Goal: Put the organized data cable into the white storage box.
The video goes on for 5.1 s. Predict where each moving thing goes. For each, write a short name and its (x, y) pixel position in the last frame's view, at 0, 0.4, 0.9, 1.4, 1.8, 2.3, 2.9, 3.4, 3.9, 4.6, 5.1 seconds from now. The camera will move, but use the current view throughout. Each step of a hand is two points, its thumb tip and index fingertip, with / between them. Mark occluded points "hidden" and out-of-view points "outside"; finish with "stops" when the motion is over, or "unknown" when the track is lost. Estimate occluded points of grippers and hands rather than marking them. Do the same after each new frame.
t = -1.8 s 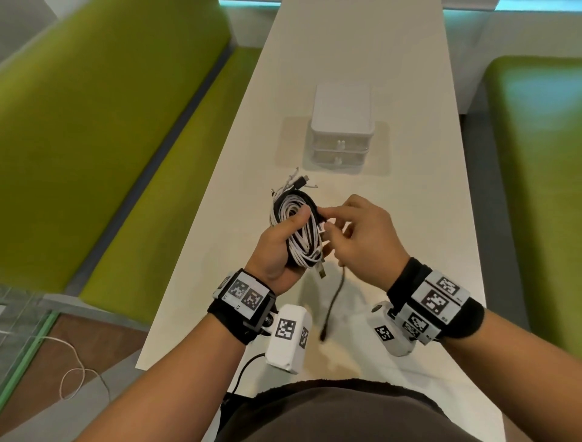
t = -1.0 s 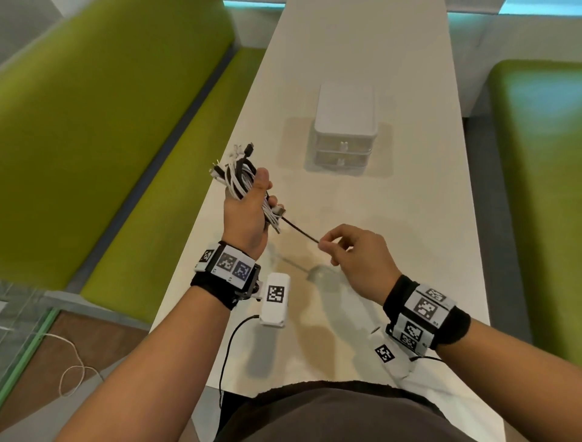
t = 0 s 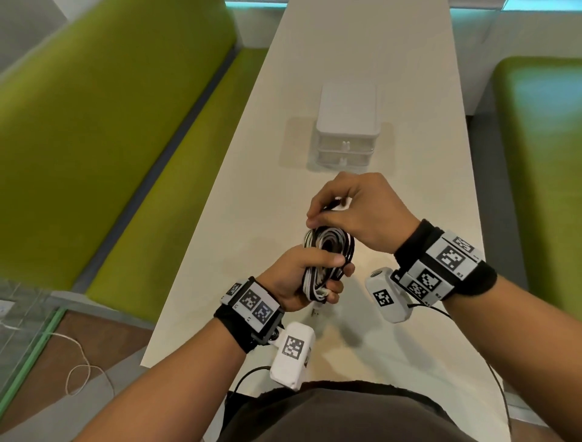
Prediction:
coiled black and white cable bundle: (326, 255) (318, 244) (322, 244) (332, 222) (312, 164) (322, 154) (325, 153) (326, 154) (339, 168) (351, 170) (345, 171)
clear plastic storage box drawer: (344, 160) (344, 160) (344, 160) (344, 160) (344, 160) (345, 160) (347, 160) (336, 186) (346, 188) (354, 187) (342, 191)
left hand: (345, 263)/(347, 256) (305, 259)/(313, 238) (308, 252)/(317, 212) (320, 229)/(320, 211) (293, 175)/(306, 149) (304, 160)/(331, 126) (302, 159)/(331, 122) (305, 160)/(330, 125) (337, 182)/(322, 165) (353, 184)/(330, 163) (356, 180)/(340, 163)
right hand: (311, 220)/(312, 212) (339, 178)/(330, 186) (325, 271)/(312, 202) (333, 238)/(336, 209) (360, 175)/(360, 181) (352, 160)/(351, 169) (369, 181)/(359, 176) (363, 217)/(359, 213) (360, 205)/(362, 206) (366, 202)/(364, 205) (358, 171)/(348, 164)

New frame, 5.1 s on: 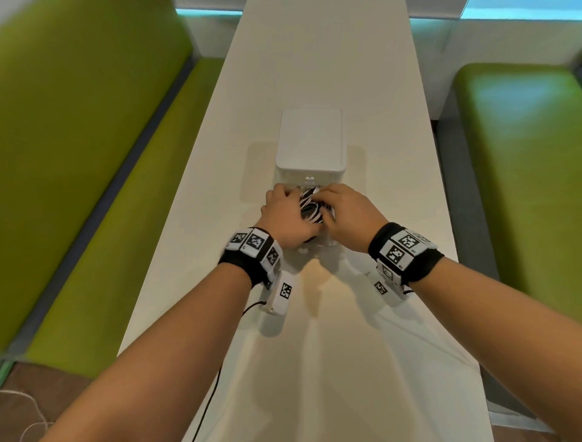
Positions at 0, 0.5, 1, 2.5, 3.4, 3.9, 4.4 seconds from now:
coiled black and white cable bundle: (310, 209) (306, 219) (300, 222) (301, 220) (310, 221) (313, 210) (314, 204)
clear plastic storage box drawer: (312, 231) (312, 231) (312, 231) (302, 233) (311, 233) (309, 223) (311, 212)
left hand: (323, 220)/(306, 198) (294, 208)/(291, 210) (270, 217)/(289, 210) (259, 247)/(283, 242) (307, 252)/(299, 213) (304, 234)/(301, 203) (296, 235)/(308, 215)
right hand: (324, 210)/(314, 201) (316, 215)/(302, 198) (312, 236)/(311, 222) (303, 234)/(310, 208) (306, 224)/(312, 209) (324, 173)/(315, 157) (324, 175)/(316, 160)

